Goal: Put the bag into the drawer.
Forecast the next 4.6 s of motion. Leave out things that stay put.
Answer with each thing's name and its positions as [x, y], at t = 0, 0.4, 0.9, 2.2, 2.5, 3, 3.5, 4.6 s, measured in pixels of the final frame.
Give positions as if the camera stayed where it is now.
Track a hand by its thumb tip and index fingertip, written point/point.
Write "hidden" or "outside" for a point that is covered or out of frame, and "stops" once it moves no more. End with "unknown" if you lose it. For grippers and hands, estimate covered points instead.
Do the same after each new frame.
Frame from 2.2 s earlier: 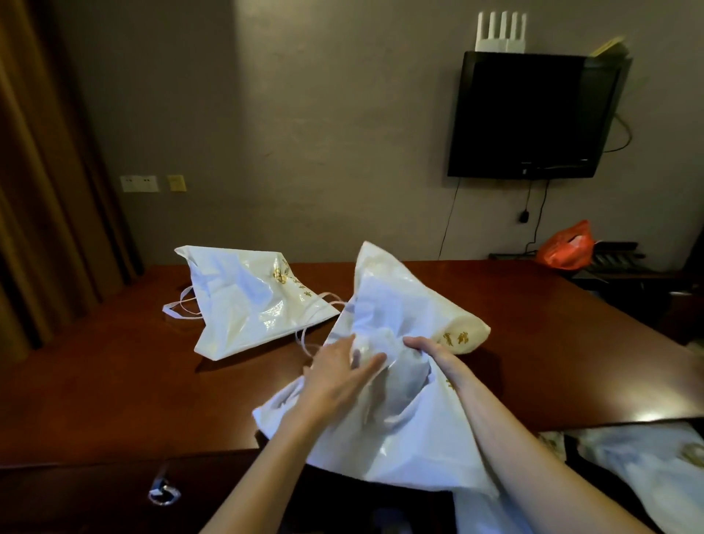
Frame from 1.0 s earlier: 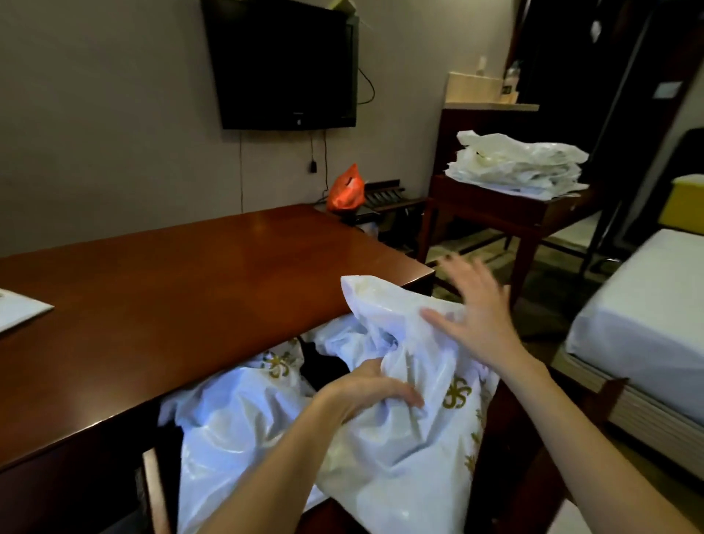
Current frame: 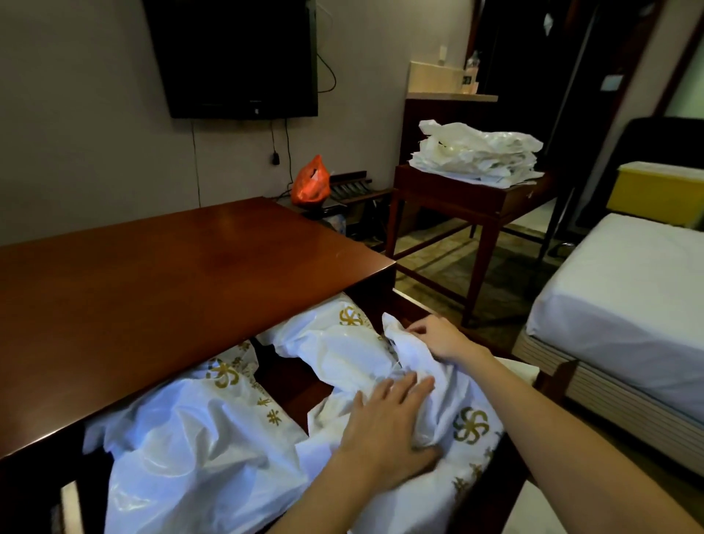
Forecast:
white plastic bag with gold print: [440, 432] [431, 433] [421, 428] hidden hidden hidden hidden hidden
white plastic bag with gold print: outside outside outside outside outside outside outside [24, 446]
left hand: [446, 443]/[434, 370] [447, 436]/[427, 367] [408, 464]/[389, 386] outside outside outside outside outside
right hand: [405, 332]/[402, 342] [429, 345]/[429, 361] [386, 338]/[387, 343] outside outside outside outside outside

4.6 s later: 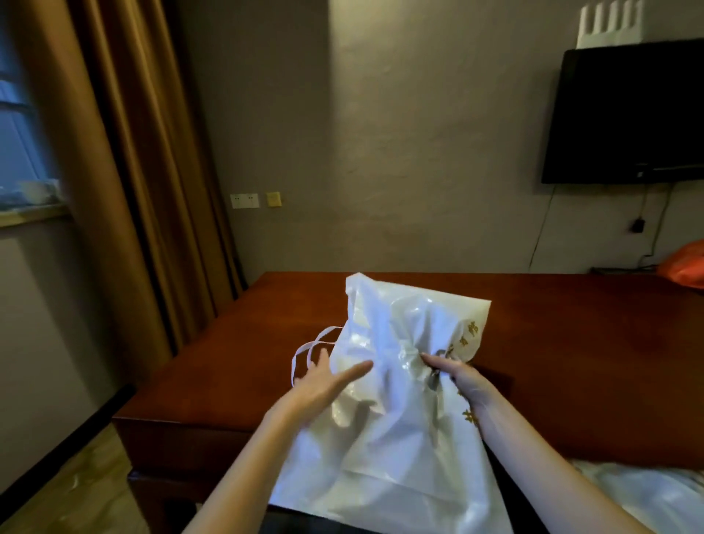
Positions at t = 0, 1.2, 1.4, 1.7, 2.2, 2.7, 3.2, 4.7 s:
white plastic bag with gold print: [394, 407] outside outside outside outside outside outside outside
left hand: [381, 358]/[335, 343] outside outside outside outside outside outside outside
right hand: [416, 361]/[410, 355] outside outside outside outside outside outside outside

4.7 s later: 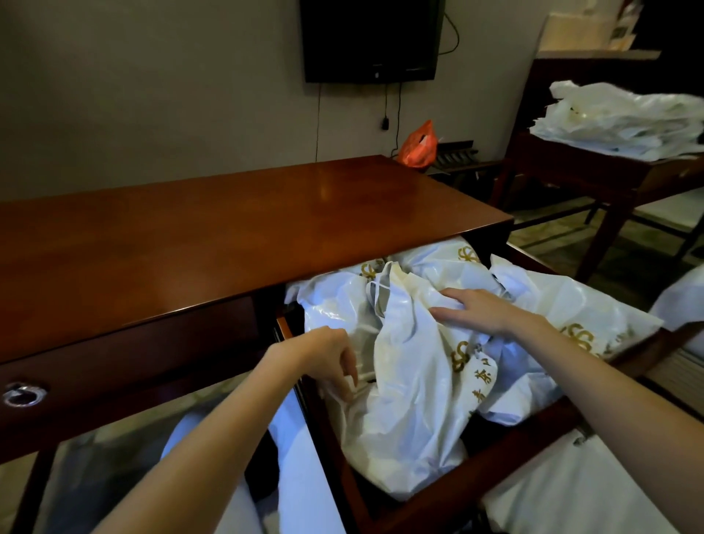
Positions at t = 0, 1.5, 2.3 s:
white plastic bag with gold print: [556, 325] [497, 272] [470, 241]
white plastic bag with gold print: [412, 380] [384, 295] [382, 278]
dark wooden drawer: [462, 369] [428, 327] [411, 312]
left hand: [354, 397]/[354, 379] [430, 359]/[392, 305] [401, 319]/[371, 287]
right hand: [430, 309]/[438, 288] [422, 262]/[440, 258] [423, 277]/[419, 253]

